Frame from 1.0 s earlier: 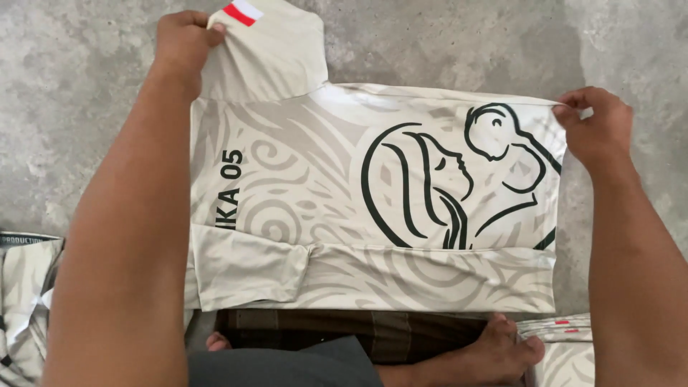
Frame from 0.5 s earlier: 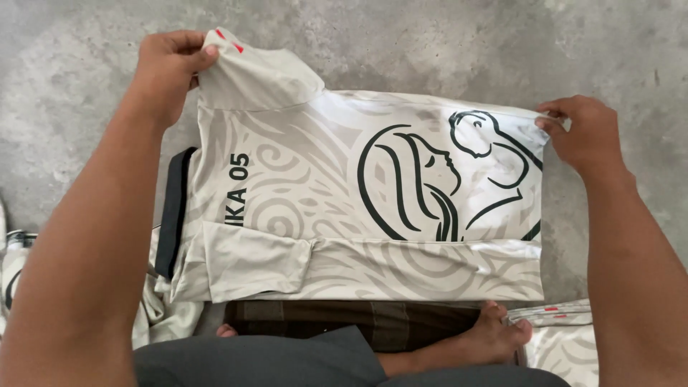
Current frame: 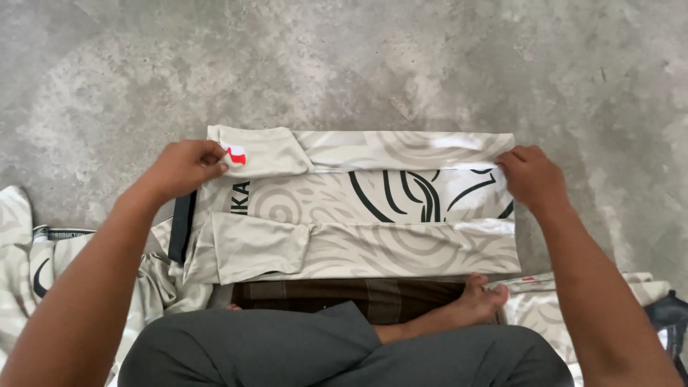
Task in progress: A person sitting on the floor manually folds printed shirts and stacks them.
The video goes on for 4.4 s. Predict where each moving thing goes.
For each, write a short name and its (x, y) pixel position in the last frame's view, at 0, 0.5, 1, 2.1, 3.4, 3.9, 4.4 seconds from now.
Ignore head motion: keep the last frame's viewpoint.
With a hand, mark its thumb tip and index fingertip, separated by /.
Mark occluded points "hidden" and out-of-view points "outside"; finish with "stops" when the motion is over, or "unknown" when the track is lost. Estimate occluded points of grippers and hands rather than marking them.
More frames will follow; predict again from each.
left hand: (223, 169)/(224, 164) (224, 172)/(212, 140) (216, 204)/(221, 170) (208, 171)/(191, 155) (219, 187)/(195, 182) (228, 191)/(217, 188) (222, 194)/(214, 200)
right hand: (509, 169)/(502, 163) (510, 172)/(511, 165) (513, 189)/(504, 183) (278, 210)/(273, 179) (303, 195)/(307, 160) (494, 197)/(505, 163) (512, 199)/(507, 192)

